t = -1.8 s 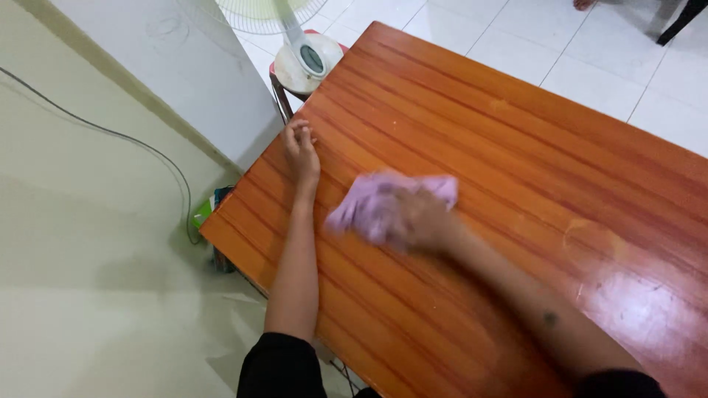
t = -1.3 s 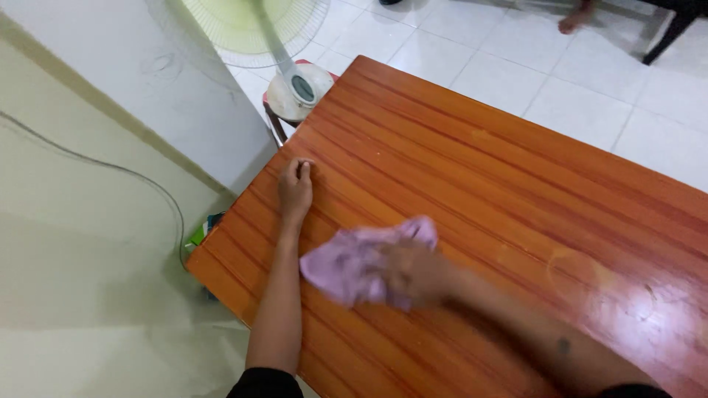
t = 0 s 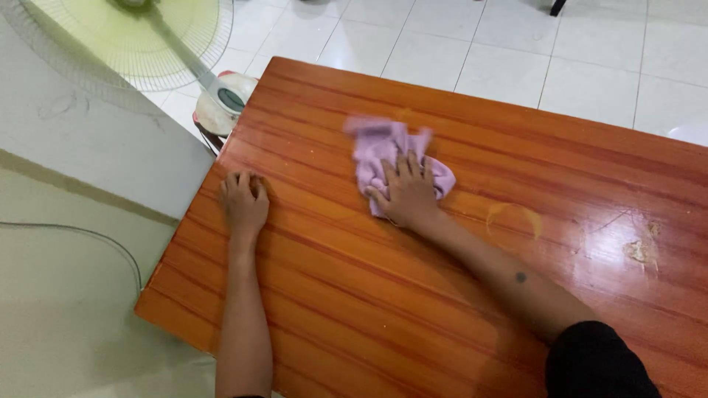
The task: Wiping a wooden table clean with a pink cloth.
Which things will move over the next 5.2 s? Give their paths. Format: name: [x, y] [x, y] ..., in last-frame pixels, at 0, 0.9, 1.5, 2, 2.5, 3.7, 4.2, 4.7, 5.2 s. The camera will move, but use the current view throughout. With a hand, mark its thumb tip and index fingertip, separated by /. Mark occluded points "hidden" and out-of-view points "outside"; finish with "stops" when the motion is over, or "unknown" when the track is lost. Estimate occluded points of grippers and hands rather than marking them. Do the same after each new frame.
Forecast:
pink cloth: [396, 164] [318, 278] [311, 367] [310, 335] [368, 350] outside outside outside [681, 363]
left hand: [255, 183]/[256, 180] [262, 180]/[260, 181] [252, 180]/[251, 184] [252, 183]/[250, 187] [255, 173]/[257, 174] [437, 93]/[425, 97] [494, 75]/[474, 75] [598, 271]/[641, 243] [591, 264]/[631, 236]
right hand: [362, 196]/[372, 165] [331, 320]/[305, 298] [340, 380]/[317, 390] [343, 374]/[296, 359] [379, 374]/[361, 333] outside outside outside [687, 391]/[683, 357]

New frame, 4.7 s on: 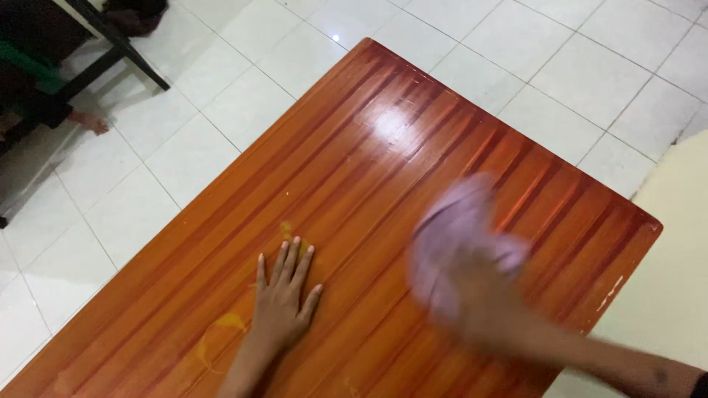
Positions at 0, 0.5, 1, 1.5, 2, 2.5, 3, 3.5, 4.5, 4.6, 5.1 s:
pink cloth: [462, 249] [379, 312] [340, 308] [328, 354] [313, 298] [356, 324] [411, 350] outside outside outside outside
left hand: [319, 284]/[310, 244] [313, 285]/[303, 246] [297, 301]/[289, 267] [302, 369]/[279, 332] [321, 323]/[313, 298] [370, 337]/[346, 303] [439, 380]/[425, 344] outside outside outside outside
right hand: [447, 292]/[435, 269] [396, 326]/[377, 305] [362, 342]/[340, 330] [336, 372]/[300, 357] [327, 244]/[317, 238] [320, 247]/[312, 240] [324, 239]/[315, 236] [332, 296]/[332, 310] [322, 265]/[317, 275] [325, 262]/[320, 272] [328, 263]/[319, 269]

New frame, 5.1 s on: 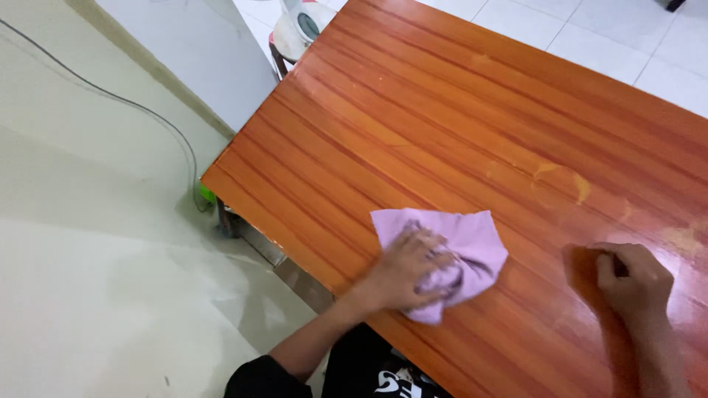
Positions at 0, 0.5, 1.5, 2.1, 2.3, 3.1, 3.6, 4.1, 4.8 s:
pink cloth: [442, 260] [414, 235] [309, 192] [369, 184] [477, 300] [473, 289] [412, 232] [357, 174] [434, 250]
left hand: [443, 288]/[449, 255] [431, 274]/[423, 232] [353, 211]/[329, 178] [393, 221]/[379, 191] [477, 348]/[484, 301] [467, 321]/[477, 286] [427, 264]/[419, 229] [385, 194]/[375, 169] [448, 299]/[442, 259]
right hand: [611, 255]/[598, 245] [488, 282]/[488, 267] [537, 251]/[527, 247] [541, 247]/[528, 245] [540, 246]/[531, 245] [539, 247]/[529, 245] [536, 246]/[527, 245] [535, 249]/[525, 248] [522, 266]/[525, 259]

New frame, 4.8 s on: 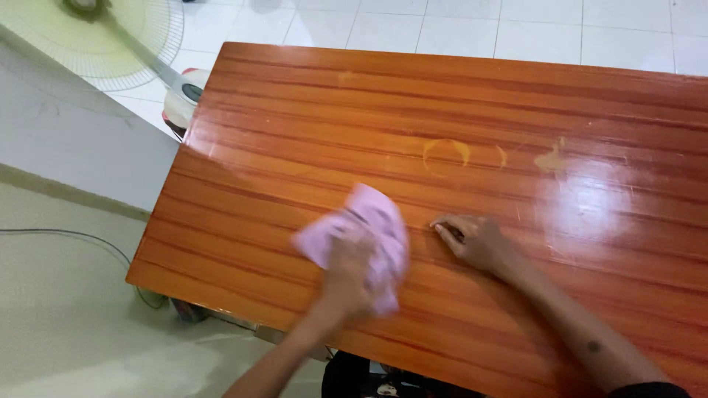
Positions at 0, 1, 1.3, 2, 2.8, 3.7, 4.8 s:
pink cloth: [361, 245] [420, 226] [431, 266] [415, 245] [409, 243] [425, 269] [253, 155]
left hand: [388, 284]/[371, 251] [424, 262]/[433, 219] [429, 305]/[444, 262] [414, 274]/[422, 230] [397, 265]/[420, 242] [433, 305]/[439, 278] [279, 167]/[267, 153]
right hand: [436, 228]/[436, 222] [461, 222]/[456, 220] [453, 224]/[451, 219] [439, 235]/[439, 230] [441, 233]/[440, 228] [458, 206]/[452, 205] [449, 206]/[443, 207]

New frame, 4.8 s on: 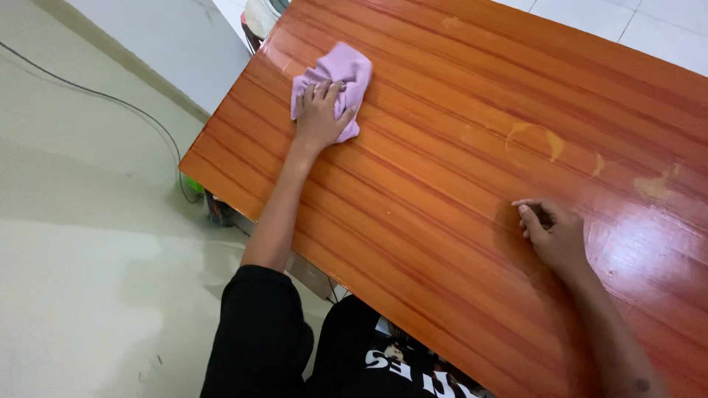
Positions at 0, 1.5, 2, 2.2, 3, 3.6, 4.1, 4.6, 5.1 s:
pink cloth: [333, 92] [538, 211] [485, 255] [522, 245] outside [628, 347] [592, 310] [590, 284] [549, 233]
left hand: [355, 112]/[348, 94] [506, 154]/[522, 133] [470, 112]/[480, 100] [477, 119]/[485, 113] [502, 144]/[513, 124] [503, 134]/[511, 115] [495, 132]/[506, 116] [500, 132]/[510, 119] [501, 136]/[515, 124]
right hand: [524, 207]/[516, 206] [520, 229]/[544, 194] [460, 279]/[457, 251] [502, 277]/[506, 233] outside [598, 363]/[597, 336] [555, 330]/[557, 304] [546, 294]/[568, 265] [502, 250]/[524, 224]

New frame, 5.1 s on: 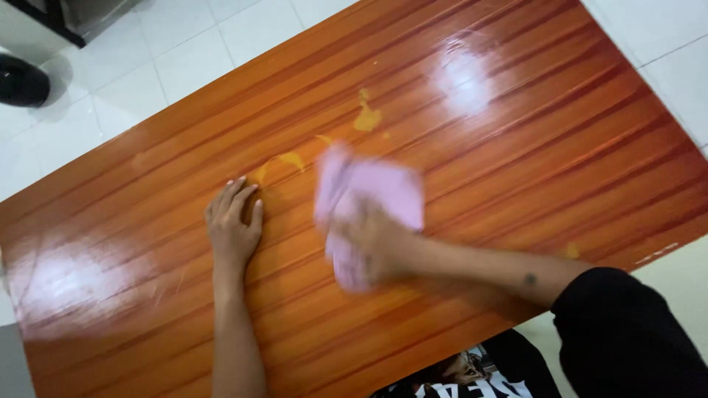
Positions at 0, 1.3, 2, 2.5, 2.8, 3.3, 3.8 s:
pink cloth: [367, 212] [324, 179] [313, 246] [317, 233] [325, 179] [331, 186] [312, 219]
right hand: [358, 256]/[349, 224] [321, 220]/[295, 181] [316, 280]/[287, 257] [322, 267]/[288, 245] [323, 215]/[303, 184] [330, 228]/[313, 206] [314, 261]/[293, 240]

